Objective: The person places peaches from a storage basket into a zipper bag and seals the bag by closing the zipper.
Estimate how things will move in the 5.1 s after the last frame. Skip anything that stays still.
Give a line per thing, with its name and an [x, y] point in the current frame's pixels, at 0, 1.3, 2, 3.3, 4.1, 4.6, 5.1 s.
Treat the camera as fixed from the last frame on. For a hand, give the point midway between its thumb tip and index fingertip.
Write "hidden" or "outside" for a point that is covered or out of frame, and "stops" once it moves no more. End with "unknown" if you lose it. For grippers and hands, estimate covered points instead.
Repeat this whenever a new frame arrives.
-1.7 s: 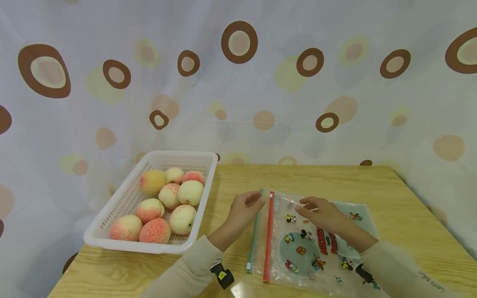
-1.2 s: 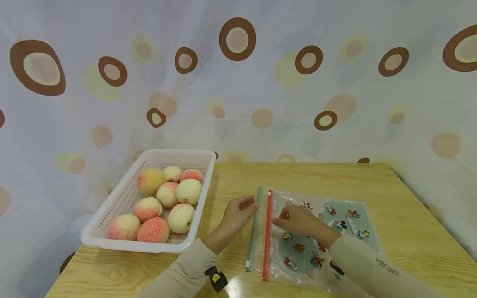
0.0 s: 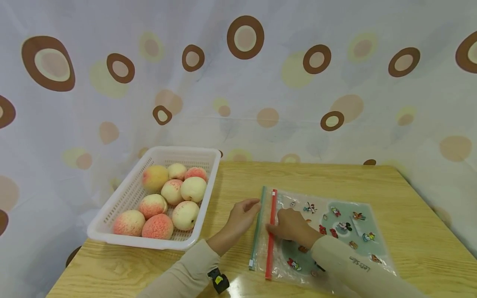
clear cartoon-print bag with red zipper: [325, 241] [326, 244] [326, 242] [337, 245] [327, 236] [325, 235] [324, 234]
left hand: [265, 200] [280, 213] [283, 215] [269, 209] [273, 211] [274, 210] [279, 210]
right hand: [278, 224] [289, 222] [287, 220] [336, 212] [313, 209] [305, 209] [303, 208]

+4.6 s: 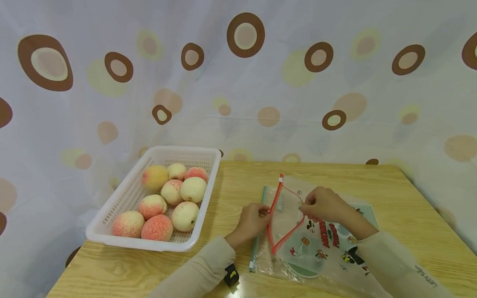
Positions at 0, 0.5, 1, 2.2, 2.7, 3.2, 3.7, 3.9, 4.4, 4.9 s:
pale cream peach: [193, 190] [193, 190] [193, 190] [197, 190] [197, 190] [197, 190] [198, 180] [197, 172] [214, 169] [250, 191]
left hand: [275, 210] [280, 211] [274, 209] [208, 184] [208, 186] [206, 188] [207, 179] [206, 169] [223, 169] [257, 190]
right hand: [307, 210] [305, 208] [301, 207] [299, 205] stops

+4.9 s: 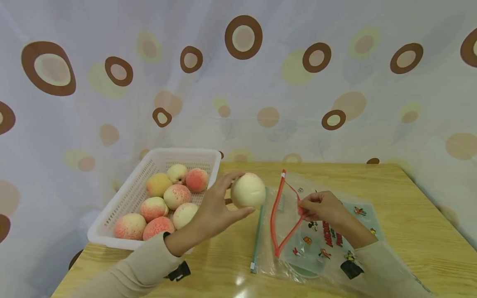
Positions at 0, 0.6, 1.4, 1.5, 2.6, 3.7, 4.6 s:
clear cartoon-print bag with red zipper: [328, 236] [327, 236] [324, 233] [323, 232] [321, 226] stops
pale cream peach: [248, 191] [275, 221] [282, 226] [282, 227] [289, 235] [286, 235] [282, 235]
left hand: [255, 190] [280, 216] [286, 221] [286, 222] [287, 226] [289, 230] [212, 186]

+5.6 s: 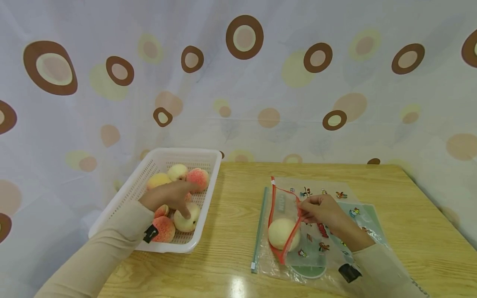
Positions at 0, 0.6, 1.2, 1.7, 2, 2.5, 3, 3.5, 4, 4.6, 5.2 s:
cream peach with pink blush: [187, 217] [187, 217] [188, 218] [187, 218] [187, 217] [187, 215] [196, 193] [219, 188] [244, 193] [272, 203] [277, 204]
left hand: [204, 202] [204, 213] [202, 216] [198, 217] [200, 215] [196, 214] [201, 191] [226, 187] [250, 193] [276, 199] [280, 199]

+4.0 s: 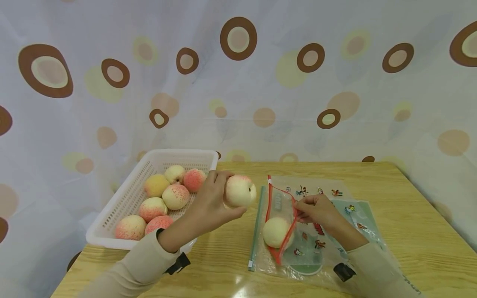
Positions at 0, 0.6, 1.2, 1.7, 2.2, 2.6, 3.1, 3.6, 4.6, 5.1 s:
clear cartoon-print bag with red zipper: [317, 227] [317, 228] [317, 226] [317, 226] [318, 225] [317, 225] [316, 225] [316, 225] [320, 224] [337, 218]
pale cream peach: [278, 233] [278, 233] [278, 233] [278, 233] [278, 233] [278, 233] [278, 233] [278, 233] [286, 233] [309, 222]
cream peach with pink blush: [240, 191] [268, 201] [273, 202] [276, 201] [278, 201] [281, 201] [283, 202] [287, 207] [293, 208] [315, 204]
left hand: [246, 191] [272, 197] [276, 197] [278, 196] [277, 195] [275, 192] [270, 202] [271, 215] [276, 214] [297, 198]
right hand: [296, 204] [297, 204] [296, 203] [295, 201] [296, 198] [296, 196] [297, 195] [297, 197] [305, 192] [333, 182]

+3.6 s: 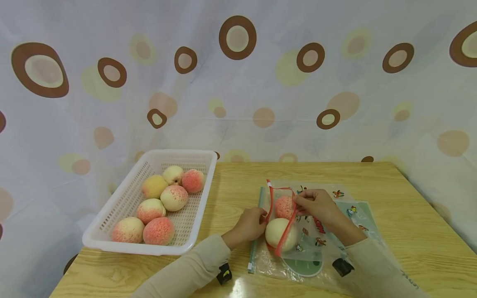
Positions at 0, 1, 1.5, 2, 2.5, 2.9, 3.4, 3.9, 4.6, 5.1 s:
clear cartoon-print bag with red zipper: [316, 226] [320, 225] [337, 220] [345, 212] [348, 207] [332, 216] [312, 220] stops
pale cream peach: [281, 234] [286, 235] [309, 224] [331, 223] [350, 237] [337, 239] [331, 242] [331, 242] hidden hidden
cream peach with pink blush: [287, 208] [293, 209] [315, 205] [337, 205] [361, 245] [356, 231] [351, 215] stops
left hand: [270, 216] [276, 216] [297, 199] [311, 187] [303, 184] [278, 198] [266, 217] [265, 215] [262, 221] [221, 196]
right hand: [296, 198] [304, 193] [333, 183] [365, 170] [365, 160] [320, 174] [293, 193] stops

